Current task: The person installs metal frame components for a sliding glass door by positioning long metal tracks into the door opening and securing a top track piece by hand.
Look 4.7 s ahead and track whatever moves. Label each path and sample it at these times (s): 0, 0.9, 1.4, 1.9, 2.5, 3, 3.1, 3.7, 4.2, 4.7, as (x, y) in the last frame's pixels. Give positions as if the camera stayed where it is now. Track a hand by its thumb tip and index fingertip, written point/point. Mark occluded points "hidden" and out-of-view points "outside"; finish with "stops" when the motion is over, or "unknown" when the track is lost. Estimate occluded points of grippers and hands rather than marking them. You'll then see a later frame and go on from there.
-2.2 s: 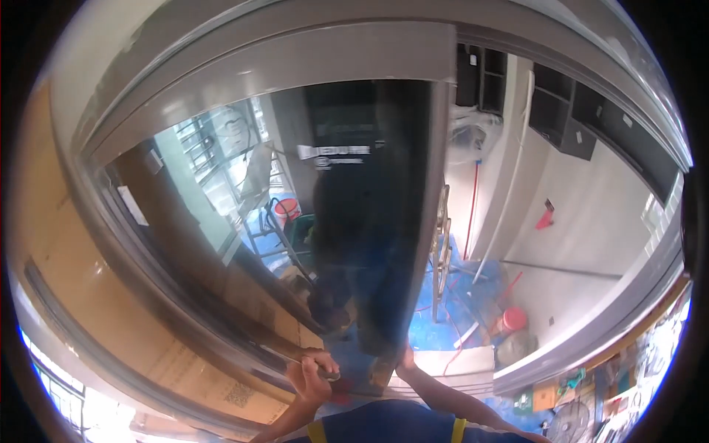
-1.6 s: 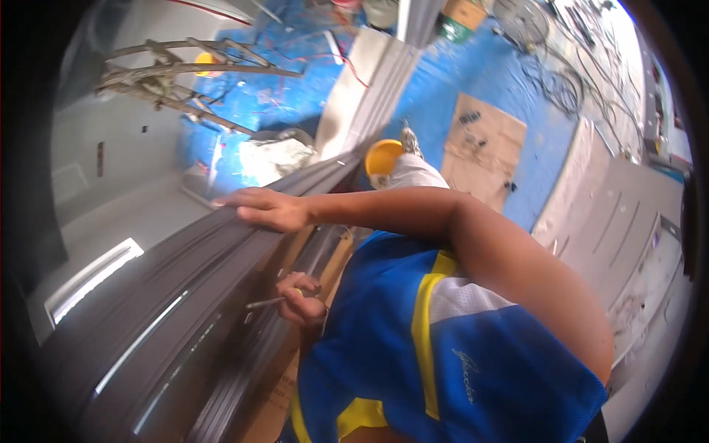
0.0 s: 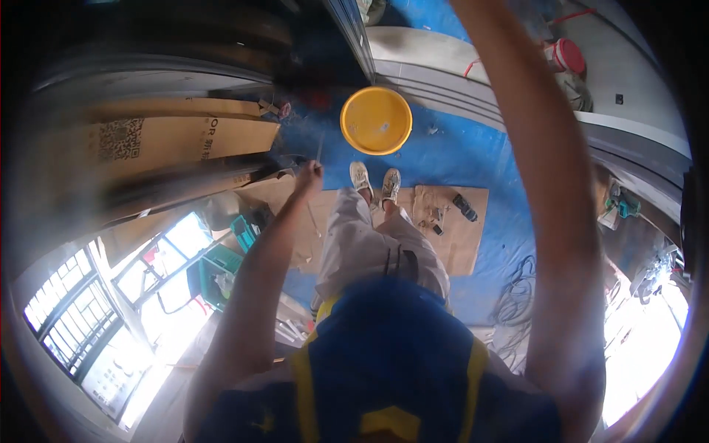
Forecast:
yellow lidded bucket: (376, 121) (376, 121) (384, 126) (325, 171) (310, 200) (300, 201) stops
screwdriver: (319, 158) (297, 210) stops
long gray metal strip: hidden hidden hidden hidden hidden (144, 177) (144, 177) (144, 177) (94, 147) (93, 125)
bundle of gray metal tracks: hidden hidden hidden hidden hidden (152, 185) (148, 184) (102, 180) (78, 199) (75, 230)
left hand: (319, 164)/(317, 167) (358, 132)/(339, 134) (359, 129)/(354, 138) (296, 186)/(302, 190) (284, 213)/(285, 220) (165, 169)/(154, 186) (163, 170)/(155, 186) (106, 187)/(111, 186) (69, 200)/(72, 200) (74, 233)/(86, 217)

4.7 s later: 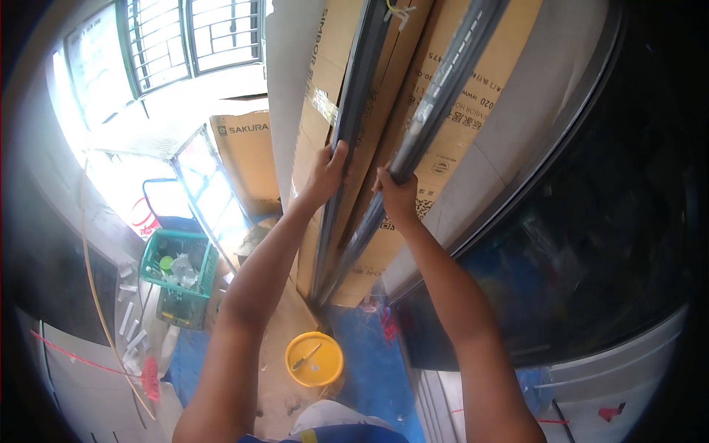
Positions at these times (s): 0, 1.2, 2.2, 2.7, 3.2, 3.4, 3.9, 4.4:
long gray metal strip: (408, 155) (451, 161) (449, 167) (436, 157) (437, 154) (453, 169) (477, 151) (585, 165)
bundle of gray metal tracks: (342, 138) (416, 159) (471, 177) (472, 188) (469, 185) (484, 168) (508, 163) (560, 154)
left hand: (345, 141)/(350, 161) (423, 183)/(418, 183) (479, 162)/(454, 127) (461, 155)/(459, 155) (457, 150)/(460, 156) (483, 177)/(474, 161) (473, 200)/(473, 191) (472, 288)/(472, 284)
right hand: (378, 170)/(383, 169) (433, 169)/(432, 169) (441, 196)/(438, 195) (475, 209)/(443, 201) (478, 203)/(447, 198) (476, 184)/(458, 185) (499, 165)/(496, 164) (648, 187)/(622, 175)

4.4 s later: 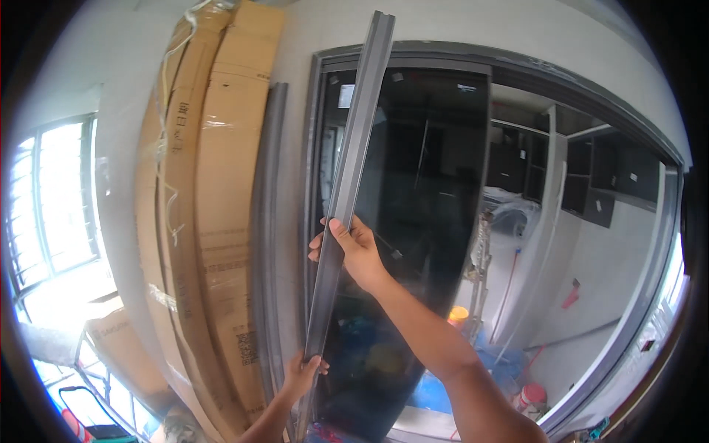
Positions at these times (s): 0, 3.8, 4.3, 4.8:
long gray metal strip: (338, 227) outside outside outside
left hand: (318, 357)/(319, 356) outside outside outside
right hand: (337, 219)/(326, 226) (613, 404)/(619, 402) unknown

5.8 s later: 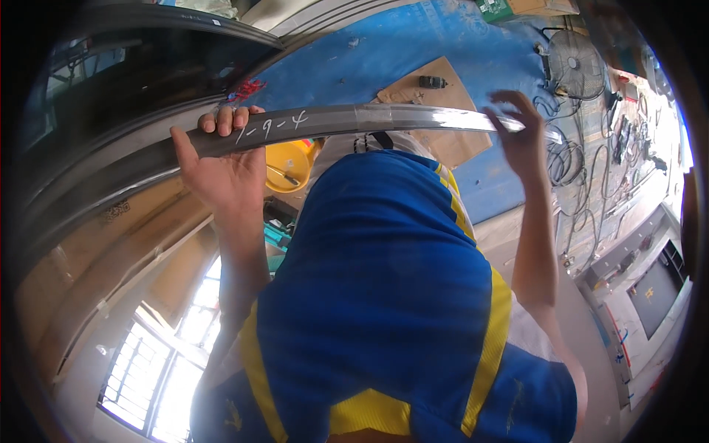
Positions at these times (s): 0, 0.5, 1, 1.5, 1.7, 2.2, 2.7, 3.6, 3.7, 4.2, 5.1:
long gray metal strip: (316, 121) (285, 143) (286, 157) (283, 169) (282, 174) (293, 179) (301, 185) (308, 179) (311, 177) (325, 225) (308, 246)
left hand: (173, 128)/(207, 132) (132, 142)/(170, 148) (92, 183)/(120, 163) (79, 232)/(108, 204) (89, 235)/(125, 213) (100, 237)/(137, 219) (112, 249)/(154, 233) (152, 193)/(187, 181) (157, 194)/(190, 181) (207, 251)/(219, 246) (244, 275)/(192, 256)
right hand: (487, 114)/(492, 100) (377, 146)/(361, 125) (378, 158)/(374, 140) (370, 157)/(367, 148) (374, 161)/(369, 155) (373, 168)/(375, 157) (383, 162)/(381, 151) (406, 159)/(404, 155) (407, 162)/(406, 157) (404, 204)/(401, 197) (396, 216)/(391, 220)

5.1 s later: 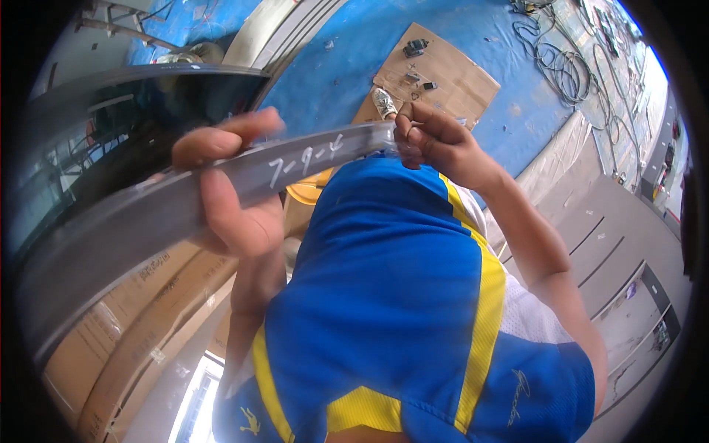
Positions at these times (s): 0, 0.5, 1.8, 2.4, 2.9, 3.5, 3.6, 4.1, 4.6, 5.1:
long gray metal strip: (305, 158) (323, 128) (346, 88) (343, 118) (192, 242) (59, 162) (70, 162) (68, 220) (54, 208) (41, 164)
left hand: (214, 174)/(152, 150) (193, 137)/(215, 80) (274, 4)/(263, 33) (190, 145)/(183, 133) (116, 418)/(63, 329) (132, 186)/(127, 133) (135, 188)/(132, 143) (123, 212)/(121, 184) (118, 183)/(110, 184) (106, 155)/(99, 159)
right hand: (409, 126)/(408, 135) (398, 142)/(402, 139) (300, 105)/(300, 94) (371, 53)/(355, 69) (226, 88)/(240, 45) (73, 209)/(53, 188) (87, 199)/(67, 182) (91, 222)/(75, 208) (76, 228)/(60, 213) (43, 194)/(47, 199)

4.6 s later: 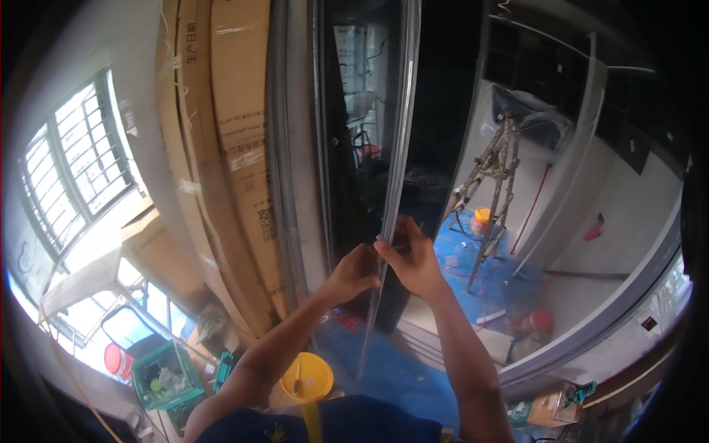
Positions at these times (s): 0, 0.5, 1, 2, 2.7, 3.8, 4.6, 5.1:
long gray metal strip: (391, 210) (427, 213) (438, 217) (443, 178) (430, 118) (408, 157) (407, 195) (430, 258)
clear plastic protective film: hidden hidden hidden hidden hidden outside (394, 262) (326, 400)
left hand: (382, 278)/(377, 259) (400, 265)/(400, 257) (409, 262)/(408, 262) (277, 193)/(278, 191) outside outside (393, 327)/(388, 324) (234, 438)/(234, 436)
right hand: (378, 245)/(389, 224) (416, 227)/(405, 215) (434, 214)/(430, 214) (416, 216)/(411, 215) (411, 219)/(412, 220) (402, 216)/(402, 213) (398, 192)/(397, 191) (468, 157)/(462, 174)

